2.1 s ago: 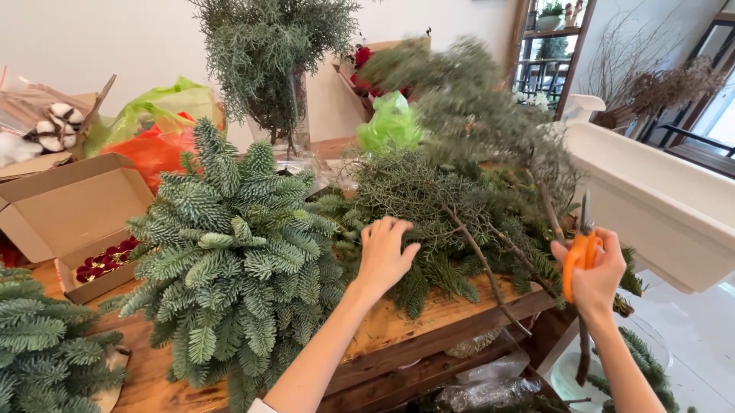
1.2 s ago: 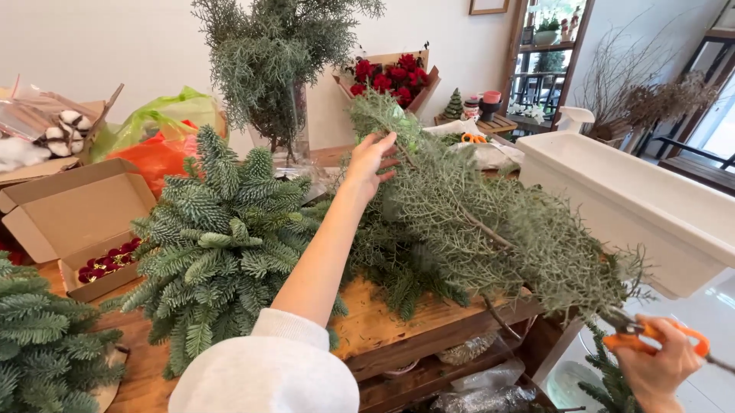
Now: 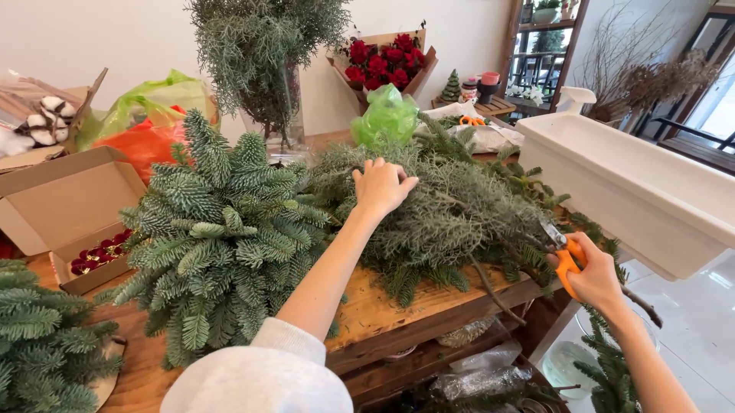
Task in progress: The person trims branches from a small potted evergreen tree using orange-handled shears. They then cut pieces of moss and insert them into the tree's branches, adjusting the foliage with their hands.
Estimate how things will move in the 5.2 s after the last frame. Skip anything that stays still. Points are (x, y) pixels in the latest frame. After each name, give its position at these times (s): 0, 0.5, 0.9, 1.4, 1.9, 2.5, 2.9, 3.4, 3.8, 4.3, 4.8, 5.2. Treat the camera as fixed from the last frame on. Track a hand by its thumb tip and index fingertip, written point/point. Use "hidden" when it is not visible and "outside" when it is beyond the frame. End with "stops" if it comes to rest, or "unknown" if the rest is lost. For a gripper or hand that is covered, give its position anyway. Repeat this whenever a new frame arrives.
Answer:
orange-handled shears: (565, 254) (611, 253) (562, 289) (543, 271) (542, 332) outside outside outside outside outside (514, 409) outside
large grey-green cypress branch: (450, 204) (442, 210) (430, 207) stops
small moss-like cypress sprig: hidden hidden hidden hidden (484, 292) outside outside outside outside outside outside outside
left hand: (418, 180)/(405, 189) (444, 189)/(459, 184) (464, 209)/(480, 190) (472, 216)/(495, 205) (428, 289)/(452, 286) outside outside outside outside outside outside outside
right hand: (560, 255)/(561, 247) (605, 243)/(605, 244) (533, 287)/(563, 275) (534, 278)/(549, 261) (527, 313)/(527, 313) outside outside outside (453, 403)/(472, 395) outside (486, 403)/(503, 401) outside

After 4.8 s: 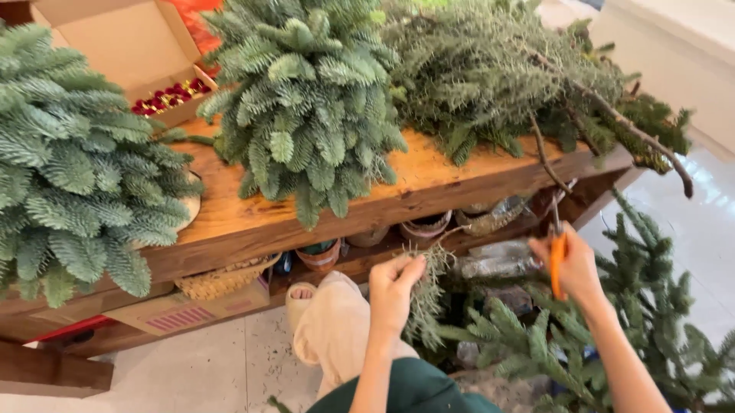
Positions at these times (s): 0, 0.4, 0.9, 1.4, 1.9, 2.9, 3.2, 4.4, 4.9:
orange-handled shears: (558, 250) (492, 283) (486, 268) (421, 122) stops
small moss-like cypress sprig: (427, 293) (456, 299) (457, 299) (359, 273) (313, 256) (279, 207) (292, 187) hidden hidden
left hand: (422, 264)/(422, 287) (455, 265)/(460, 269) (454, 267)/(461, 271) (347, 248)/(343, 248) (301, 231)/(300, 238) (280, 220)/(273, 207) (292, 188)/(289, 182) (287, 168)/(291, 160) (305, 174)/(304, 169)
right hand: (531, 247)/(546, 247) (469, 281)/(488, 277) (484, 269)/(478, 264) (415, 105)/(434, 62) (360, 178)/(359, 175) (279, 180)/(294, 178) (311, 174)/(297, 129) (411, 19)/(396, 23) (394, 30)/(395, 42)

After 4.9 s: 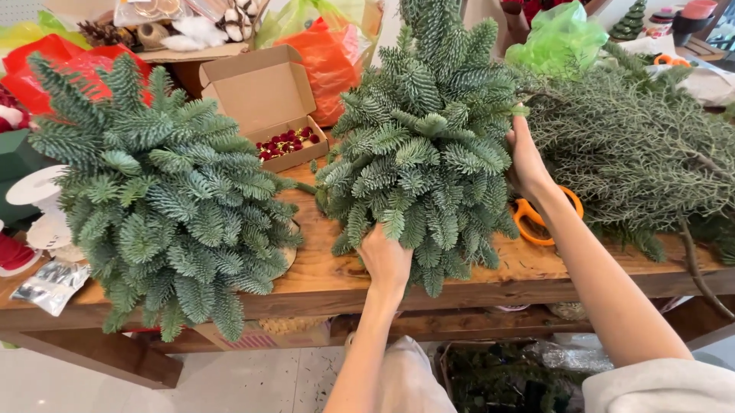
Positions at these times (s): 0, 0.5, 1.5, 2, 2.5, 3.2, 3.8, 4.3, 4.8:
small moss-like cypress sprig: hidden hidden (395, 271) (389, 263) (391, 273) (399, 263) (406, 256) (401, 257) (403, 250)
left hand: (396, 241)/(395, 236) (403, 239)/(398, 235) (378, 286)/(372, 288) (383, 256)/(381, 247) (350, 281)/(345, 268) (396, 218)/(392, 216) (388, 225)/(379, 219) (405, 216)/(388, 210) (408, 216)/(385, 208)
right hand: (520, 115)/(515, 121) (521, 106)/(519, 120) (500, 265)/(495, 253) (393, 268)/(392, 274) (454, 303)/(446, 303) (426, 266)/(416, 249) (438, 238)/(432, 231) (451, 232)/(427, 216) (449, 231)/(427, 217)

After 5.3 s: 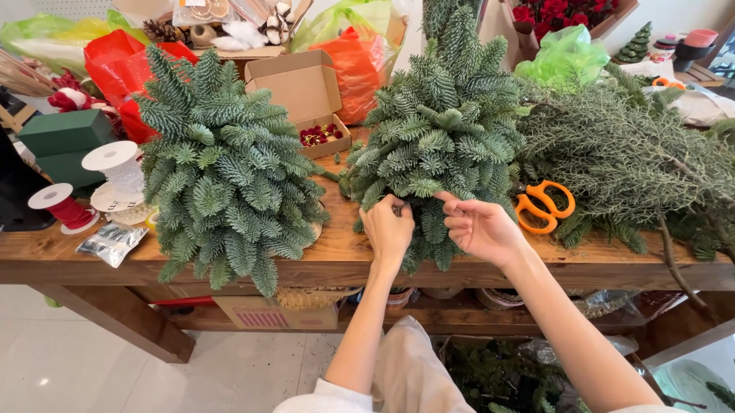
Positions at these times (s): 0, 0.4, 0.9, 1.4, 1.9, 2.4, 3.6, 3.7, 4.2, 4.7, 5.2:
left hand: (405, 210)/(406, 212) (401, 203)/(400, 206) (402, 200)/(398, 208) (404, 200)/(401, 214) (399, 197)/(397, 214) (414, 198)/(409, 204) (410, 208)/(409, 205) (406, 205)/(392, 189) (400, 231)/(395, 228) (383, 223)/(381, 223) (424, 231)/(427, 206)
right hand: (459, 206)/(438, 194) (459, 206)/(442, 194) (453, 206)/(446, 200) (451, 207)/(450, 203) (449, 204)/(447, 201) (448, 206)/(445, 201) (455, 220)/(449, 217) (462, 228)/(450, 224) (438, 261)/(428, 255) (420, 228)/(419, 228) (471, 255)/(464, 247)

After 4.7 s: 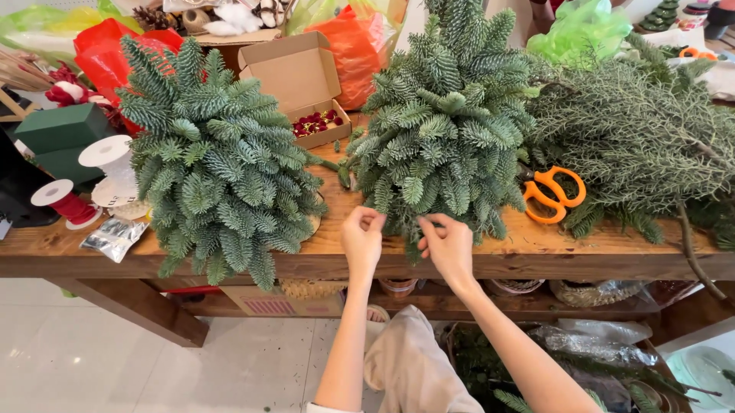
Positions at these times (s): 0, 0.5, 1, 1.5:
left hand: (382, 215)/(381, 215) (423, 225)/(426, 199) (406, 234)/(413, 223) (415, 232)/(419, 218)
right hand: (420, 220)/(420, 220) (473, 249)/(466, 241) (559, 199)/(557, 180) (549, 205)/(549, 189)

